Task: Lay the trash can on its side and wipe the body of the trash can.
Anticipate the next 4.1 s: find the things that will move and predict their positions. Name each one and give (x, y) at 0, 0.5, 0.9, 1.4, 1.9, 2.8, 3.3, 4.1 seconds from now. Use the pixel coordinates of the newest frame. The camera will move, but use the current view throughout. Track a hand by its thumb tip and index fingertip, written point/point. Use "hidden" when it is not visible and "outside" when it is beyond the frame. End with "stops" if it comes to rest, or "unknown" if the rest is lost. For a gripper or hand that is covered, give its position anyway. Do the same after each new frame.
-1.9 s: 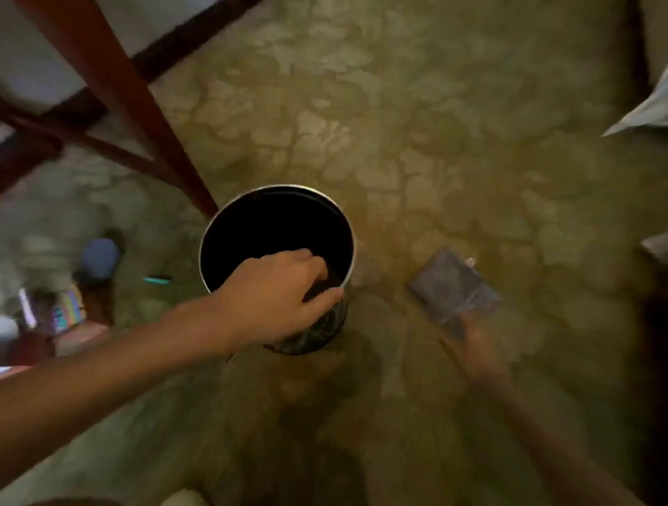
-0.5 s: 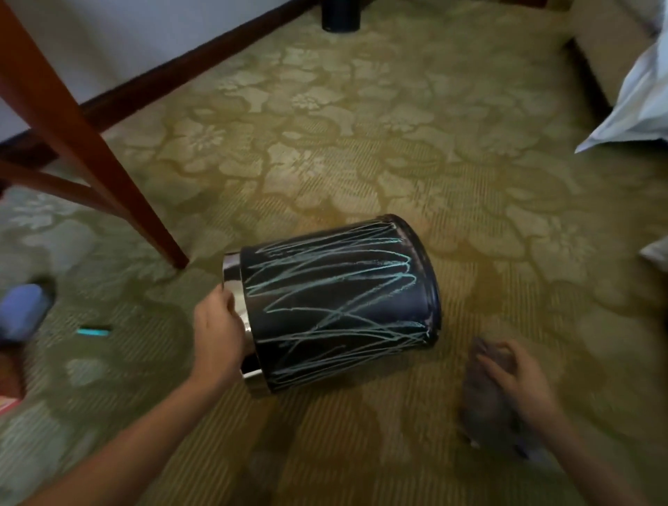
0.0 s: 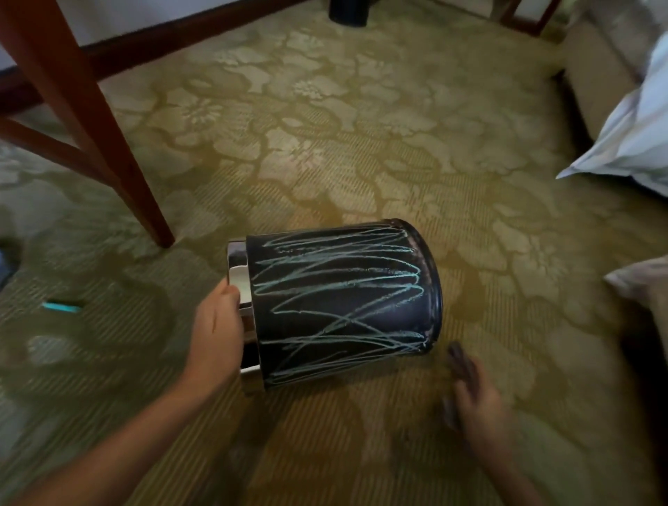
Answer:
black trash can with chrome rim: (334, 302) (329, 310) (326, 312) (327, 312) (325, 307) (325, 295) (331, 288) (324, 286)
gray cleaning cloth: (460, 381) (428, 327) (398, 324) (354, 331) (390, 341) (382, 322) (398, 314) (382, 306)
left hand: (232, 289)/(261, 303) (234, 300)/(268, 309) (235, 305)/(263, 320) (233, 312)/(251, 323) (233, 302)/(255, 325) (231, 280)/(259, 294) (231, 268)/(255, 277) (227, 250)/(247, 264)
right hand: (457, 382)/(461, 355) (420, 305)/(417, 277) (387, 306)/(383, 286) (341, 314)/(341, 299) (270, 326)/(274, 302) (262, 306)/(266, 281) (288, 288)/(294, 274) (375, 277)/(379, 274)

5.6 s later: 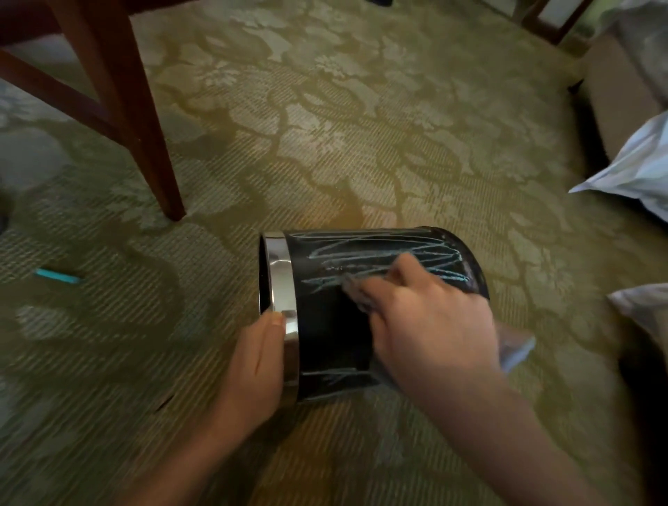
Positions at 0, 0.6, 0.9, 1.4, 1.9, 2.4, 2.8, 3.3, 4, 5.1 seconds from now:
black trash can with chrome rim: (368, 311) (376, 317) (377, 322) (377, 327) (367, 297) (364, 278) (361, 279) (371, 307) (380, 331) (381, 338)
gray cleaning cloth: (509, 346) (460, 368) (473, 368) (486, 350) (443, 334) (539, 338) (517, 358) (551, 372) (553, 401) (557, 409)
left hand: (274, 317)/(305, 329) (279, 335)/(311, 348) (279, 341)/(311, 364) (279, 344)/(291, 379) (269, 255)/(291, 282) (261, 223)/(275, 233) (257, 224)/(267, 234) (277, 303)/(293, 326) (277, 363)/(290, 396) (278, 373)/(306, 397)
right hand: (363, 317)/(358, 292) (324, 383)/(319, 348) (340, 375)/(336, 350) (344, 336)/(333, 314) (443, 310)/(431, 292) (435, 298)/(427, 274) (416, 309)/(416, 286) (431, 317)/(428, 298) (416, 343)/(409, 321) (417, 353)/(406, 329)

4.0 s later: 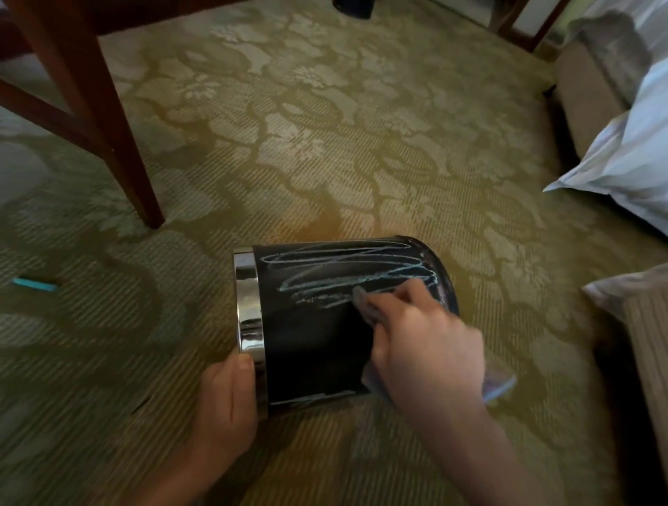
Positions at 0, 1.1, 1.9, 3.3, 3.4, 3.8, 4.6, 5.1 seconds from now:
black trash can with chrome rim: (342, 322) (342, 329) (341, 332) (343, 343) stops
gray cleaning cloth: (495, 378) (498, 385) (546, 398) (587, 390) (575, 385) (545, 393) (494, 369) (450, 370)
left hand: (241, 356)/(255, 387) (243, 366)/(268, 387) (239, 369)/(276, 388) (247, 411)/(250, 433) (246, 408)/(249, 436) (246, 400)/(249, 440) (253, 406)/(262, 444) (255, 397)/(266, 435)
right hand: (372, 331)/(368, 312) (374, 340)/(365, 319) (421, 360)/(413, 334) (456, 332)/(445, 311) (453, 337)/(442, 317) (418, 346)/(410, 326) (368, 373)/(362, 341) (321, 384)/(314, 357)

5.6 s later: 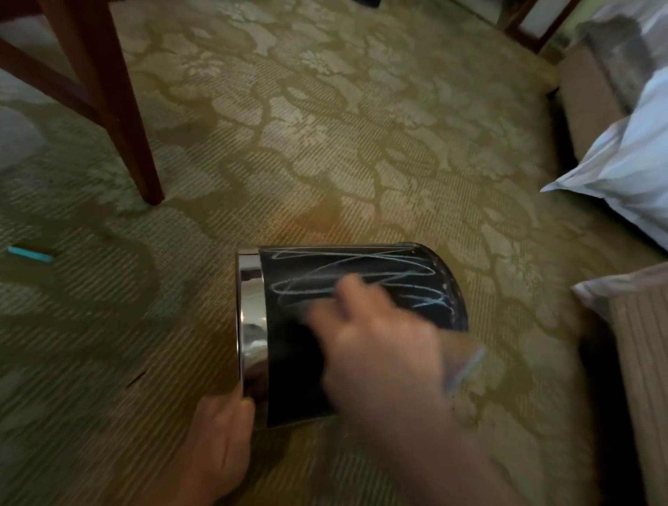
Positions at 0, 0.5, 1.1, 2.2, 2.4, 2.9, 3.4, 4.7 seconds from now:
gray cleaning cloth: (459, 355) (434, 354) (410, 382) (471, 339) (443, 342) (440, 361) (470, 379) (442, 357)
left hand: (251, 389)/(256, 406) (249, 390)/(253, 412) (255, 393)/(251, 421) (250, 388)/(256, 422) (255, 389)/(255, 424) (245, 333)/(263, 366) (262, 263)/(288, 272) (251, 266)/(289, 282)
right hand: (318, 361)/(315, 323) (297, 361)/(303, 335) (277, 375)/(282, 343) (359, 302)/(346, 268) (307, 323)/(304, 282) (314, 343)/(312, 306) (348, 348)/(344, 310) (440, 370)/(436, 333)

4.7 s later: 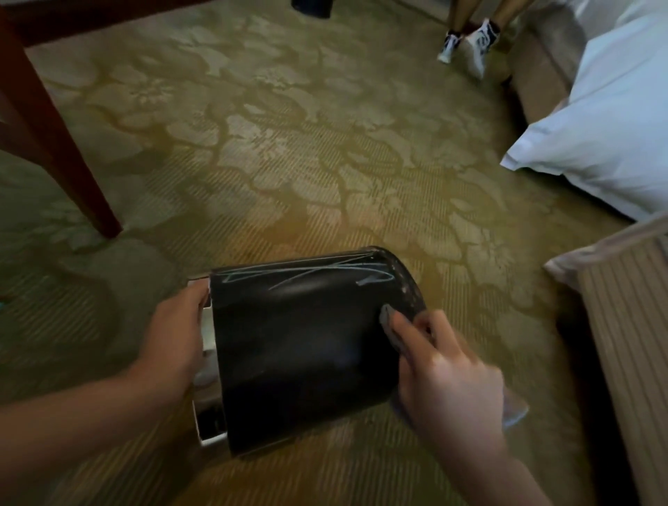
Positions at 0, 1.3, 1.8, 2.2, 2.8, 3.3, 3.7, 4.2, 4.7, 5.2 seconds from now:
black trash can with chrome rim: (308, 346) (307, 353) (311, 358) (314, 358) (319, 359) (314, 362) (308, 370) (317, 363) (316, 357) (317, 376)
gray cleaning cloth: (402, 355) (375, 357) (324, 373) (318, 374) (285, 366) (309, 310) (303, 318) (282, 370) (305, 383) (353, 380)
left hand: (202, 288)/(239, 299) (197, 296)/(234, 311) (202, 304)/(249, 320) (202, 306)/(241, 329) (206, 310)/(245, 335) (207, 318)/(247, 336) (203, 337)/(244, 346) (204, 318)/(248, 334) (198, 304)/(240, 320) (200, 344)/(215, 362)
right hand: (402, 368)/(395, 331) (356, 319)/(342, 298) (307, 357)/(292, 331) (283, 329)/(269, 295) (247, 311)/(237, 292) (272, 260)/(270, 247) (260, 269)/(253, 256) (243, 320)/(222, 301) (272, 345)/(248, 310) (323, 344)/(305, 310)

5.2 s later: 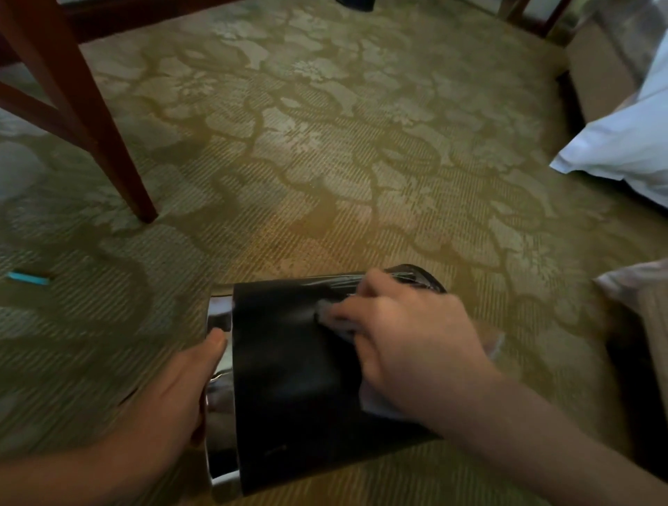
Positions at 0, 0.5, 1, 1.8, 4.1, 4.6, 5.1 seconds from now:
black trash can with chrome rim: (336, 378) (338, 406) (342, 422) (346, 444) (332, 472) (348, 466) (353, 409)
gray cleaning cloth: (374, 388) (364, 422) (446, 431) (624, 413) (437, 417) (539, 407) (538, 402)
left hand: (219, 334)/(235, 353) (191, 403)/(222, 425) (214, 426)/(229, 448) (222, 421)/(214, 469) (194, 457)/(240, 452) (229, 441)/(256, 442) (244, 340)/(250, 390)
right hand: (344, 346)/(327, 308) (337, 384)/(319, 345) (419, 388)/(396, 360) (435, 369)/(416, 331) (380, 351)/(371, 327) (469, 352)/(449, 349) (481, 335)/(463, 314)

